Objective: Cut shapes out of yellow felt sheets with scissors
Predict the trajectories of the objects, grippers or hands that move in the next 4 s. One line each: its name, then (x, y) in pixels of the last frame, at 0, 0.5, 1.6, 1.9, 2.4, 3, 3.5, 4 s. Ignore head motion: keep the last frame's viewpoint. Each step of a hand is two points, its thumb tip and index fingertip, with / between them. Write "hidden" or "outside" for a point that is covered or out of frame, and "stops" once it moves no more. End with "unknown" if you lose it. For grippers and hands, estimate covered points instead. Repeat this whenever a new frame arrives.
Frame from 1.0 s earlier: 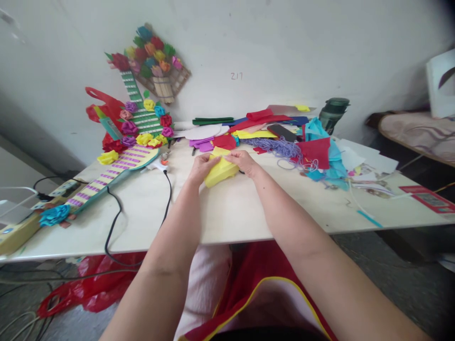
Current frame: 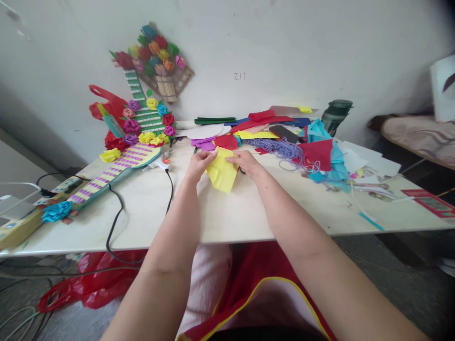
larger yellow felt sheet: (223, 170) (225, 165) (223, 165) (223, 165) (224, 164) (226, 158) (225, 173) (224, 166)
right hand: (224, 159)/(225, 160) (224, 157)/(226, 157) (225, 159)/(228, 160) (226, 159)/(226, 159) (226, 156)/(225, 155) (229, 153)/(228, 142) (226, 160)/(223, 155) (231, 154)/(229, 151)

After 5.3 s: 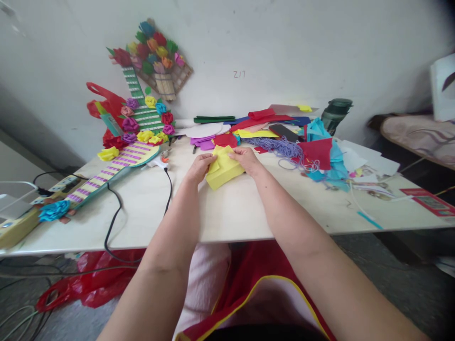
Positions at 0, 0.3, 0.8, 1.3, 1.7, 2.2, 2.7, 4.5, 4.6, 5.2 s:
left hand: (219, 157)/(217, 161) (218, 157)/(217, 160) (215, 156)/(218, 157) (215, 154)/(220, 157) (219, 155)/(220, 159) (220, 153)/(220, 159) (222, 154)/(218, 161) (213, 149)/(212, 155) stops
right hand: (226, 155)/(225, 154) (225, 156)/(224, 155) (229, 159)/(221, 157) (230, 159)/(220, 157) (226, 154)/(220, 152) (222, 158)/(234, 162) (221, 158)/(229, 162) (225, 154)/(222, 149) (226, 155)/(222, 150) (229, 156)/(221, 155)

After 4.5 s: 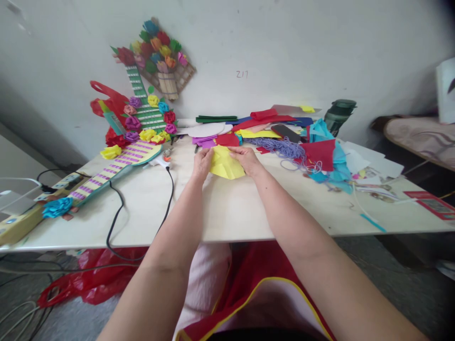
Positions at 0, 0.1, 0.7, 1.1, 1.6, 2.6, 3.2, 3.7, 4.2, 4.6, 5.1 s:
left hand: (215, 148)/(214, 155) (214, 149)/(213, 155) (212, 147)/(211, 156) (219, 151)/(216, 158) (225, 154)/(222, 157) (216, 145)/(218, 151) (217, 151)/(217, 150) (216, 157)/(216, 149) stops
right hand: (227, 154)/(224, 149) (228, 155)/(224, 150) (231, 156)/(223, 155) (227, 155)/(224, 158) (225, 156)/(228, 160) (228, 151)/(231, 157) (234, 146)/(234, 148) (234, 145)/(234, 147) (232, 152)/(234, 148) (227, 158)/(229, 137) (227, 160)/(225, 136)

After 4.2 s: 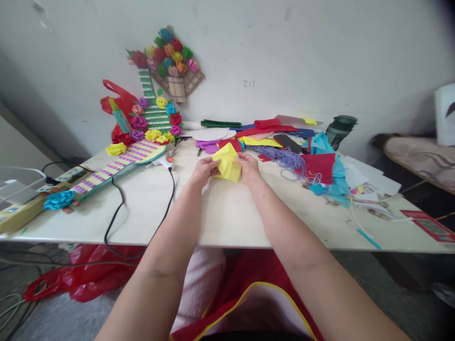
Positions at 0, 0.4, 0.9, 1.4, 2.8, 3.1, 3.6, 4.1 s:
left hand: (223, 161)/(218, 164) (220, 160)/(215, 161) (221, 160)/(218, 161) (220, 158)/(218, 160) (223, 163)/(223, 158) (218, 156)/(218, 159) (210, 150)/(206, 160) (212, 152)/(207, 162)
right hand: (234, 157)/(236, 154) (229, 164)/(233, 143) (228, 165)/(229, 142) (229, 165)/(224, 153) (239, 153)/(238, 158) (239, 153)/(239, 156) (228, 160)/(231, 155) (231, 167)/(236, 164)

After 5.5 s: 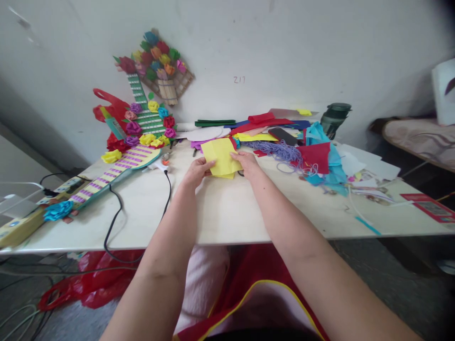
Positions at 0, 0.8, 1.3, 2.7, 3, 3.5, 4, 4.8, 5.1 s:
larger yellow felt sheet: (221, 158) (225, 162) (219, 165) (206, 149) (201, 147) (209, 149) (215, 152) (222, 160) (231, 162)
smaller yellow felt sheet: hidden hidden (239, 148) (239, 155) (231, 167) (248, 152) (242, 155) (237, 141) (244, 138)
left hand: (217, 162)/(218, 160) (221, 168)/(220, 169) (204, 156)/(204, 163) (198, 154)/(196, 156) (193, 151)/(191, 153) (197, 151)/(195, 150) (206, 155)/(206, 150) (215, 160)/(215, 158) (222, 161)/(224, 161)
right hand: (229, 154)/(232, 154) (237, 147)/(236, 152) (254, 142)/(252, 149) (242, 149)/(243, 151) (232, 155)/(231, 155) (259, 146)/(256, 146) (246, 142)/(246, 146) (240, 142)/(238, 147) (252, 136)/(249, 140)

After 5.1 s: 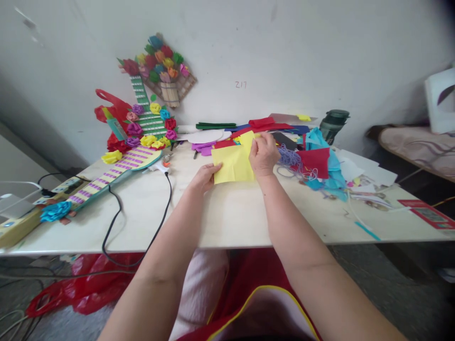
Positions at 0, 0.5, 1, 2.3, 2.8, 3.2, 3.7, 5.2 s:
larger yellow felt sheet: (232, 165) (215, 174) hidden (232, 179) stops
smaller yellow felt sheet: (246, 141) (227, 160) (221, 173) stops
left hand: (223, 164)/(225, 164) (215, 170)/(211, 169) unknown
right hand: (254, 140)/(251, 144) (232, 147)/(231, 150) (232, 167)/(232, 161) (229, 173)/(226, 166) (222, 174)/(225, 167) (222, 174)/(223, 166) (226, 171)/(226, 164) (229, 170)/(226, 164)

